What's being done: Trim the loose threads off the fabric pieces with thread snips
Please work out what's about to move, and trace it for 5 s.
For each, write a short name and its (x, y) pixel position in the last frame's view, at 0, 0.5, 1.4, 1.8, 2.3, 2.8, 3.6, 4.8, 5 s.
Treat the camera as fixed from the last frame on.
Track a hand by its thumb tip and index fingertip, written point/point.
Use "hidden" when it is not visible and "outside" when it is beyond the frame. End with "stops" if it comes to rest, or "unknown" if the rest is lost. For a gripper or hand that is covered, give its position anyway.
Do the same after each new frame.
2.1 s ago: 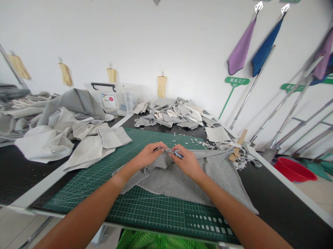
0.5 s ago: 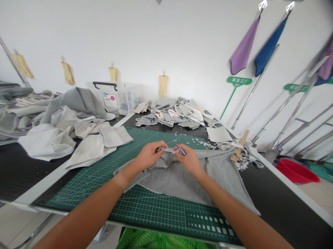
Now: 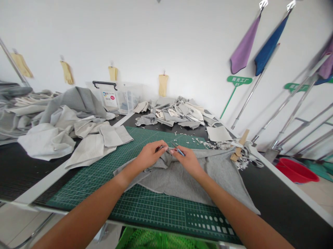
blue thread snips: (179, 151) (173, 150) (171, 150) (171, 150) hidden hidden hidden hidden hidden

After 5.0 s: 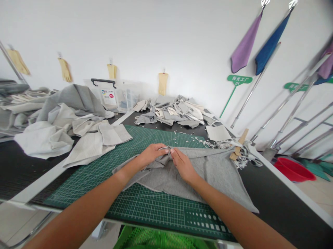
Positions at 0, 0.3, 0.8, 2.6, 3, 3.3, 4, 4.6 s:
blue thread snips: hidden hidden hidden (195, 133) (198, 123) (210, 107) (209, 106) (170, 127)
large grey fabric piece: (185, 180) (185, 180) (185, 180) (182, 172) (179, 168) (181, 166) (186, 164) (181, 172)
left hand: (169, 151)/(169, 154) (168, 151)/(168, 153) (168, 152)/(168, 154) (148, 147)/(152, 148) (126, 140)/(132, 137) (116, 145)/(122, 144) (110, 145)/(115, 151) (162, 142)/(163, 136)
right hand: (173, 150)/(173, 160) (172, 151)/(174, 159) (171, 152)/(172, 159) (188, 134)/(190, 137) (191, 124)/(191, 128) (202, 108)/(203, 110) (200, 110)/(205, 113) (164, 127)/(167, 135)

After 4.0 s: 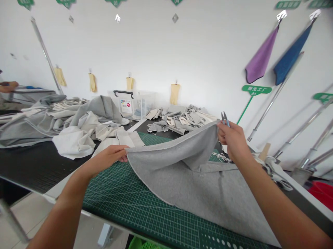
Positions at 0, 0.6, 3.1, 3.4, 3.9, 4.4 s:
blue thread snips: (226, 120) (186, 139) (302, 99) (319, 84) outside outside
large grey fabric piece: (203, 178) (199, 187) (183, 115) (187, 108) (181, 95) (189, 157)
left hand: (130, 152)/(132, 158) (179, 154)/(179, 148) (116, 33)/(113, 40) (115, 24)/(111, 38) unknown
right hand: (216, 123)/(221, 127) (181, 139)/(183, 147) (283, 104)/(287, 101) (302, 89)/(314, 83) outside (291, 76)/(290, 78)

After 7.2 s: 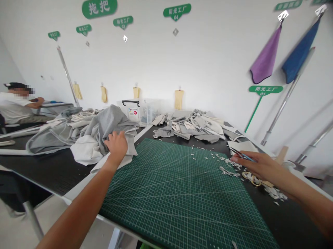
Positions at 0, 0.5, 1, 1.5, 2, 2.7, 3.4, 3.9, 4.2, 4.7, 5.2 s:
blue thread snips: (242, 156) (212, 162) (209, 170) (210, 171) (211, 171) (228, 166) (224, 173) (222, 174) stops
small light grey panelled fabric piece: (129, 146) (198, 171) (211, 189) (205, 188) (207, 192) (202, 175) (186, 175) (186, 177) (186, 177) (189, 175) (189, 175)
left hand: (124, 136)/(125, 134) (192, 154)/(191, 160) (205, 176)/(205, 179) (197, 169)/(195, 177) (202, 177)/(202, 182) (185, 159)/(186, 165) unknown
right hand: (232, 159)/(234, 162) (210, 163)/(207, 168) (205, 169)/(206, 177) unknown

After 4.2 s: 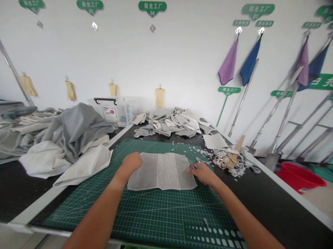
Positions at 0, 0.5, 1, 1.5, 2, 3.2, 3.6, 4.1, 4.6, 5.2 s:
blue thread snips: (194, 165) (195, 164) (196, 164) (200, 159) (187, 165) hidden hidden hidden hidden hidden
small light grey panelled fabric piece: (165, 171) (168, 169) (169, 168) (171, 167) (181, 173) (178, 173) stops
left hand: (138, 159)/(139, 159) (147, 148)/(147, 147) (146, 155)/(143, 153) (155, 149)/(156, 150) (177, 166)/(175, 170) (176, 162)/(178, 166) (176, 163)/(178, 166) (176, 164)/(178, 167) (176, 164)/(178, 168) (176, 165)/(176, 171)
right hand: (189, 169)/(193, 173) (192, 170)/(197, 174) (192, 167)/(196, 173) (196, 159)/(196, 162) (182, 165)/(180, 164) (183, 164)/(183, 171) (181, 165)/(180, 170) (181, 166)/(180, 169) stops

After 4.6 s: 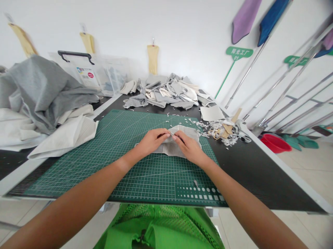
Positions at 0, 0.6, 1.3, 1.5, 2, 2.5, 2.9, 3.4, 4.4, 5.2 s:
blue thread snips: hidden hidden hidden hidden (192, 133) (190, 135) (184, 139) (188, 135) (179, 140) hidden
small light grey panelled fabric piece: (171, 144) (170, 144) (170, 144) (171, 144) (168, 139) (163, 141) (159, 151) (159, 167) (161, 170) (161, 169)
right hand: (175, 138)/(174, 140) (175, 138)/(175, 142) (176, 138)/(176, 144) (178, 135)/(177, 143) (188, 132)/(187, 136) (186, 137)/(190, 142) (179, 141)/(189, 147) (182, 136)/(186, 142) (174, 142)/(175, 145) (178, 134)/(180, 141)

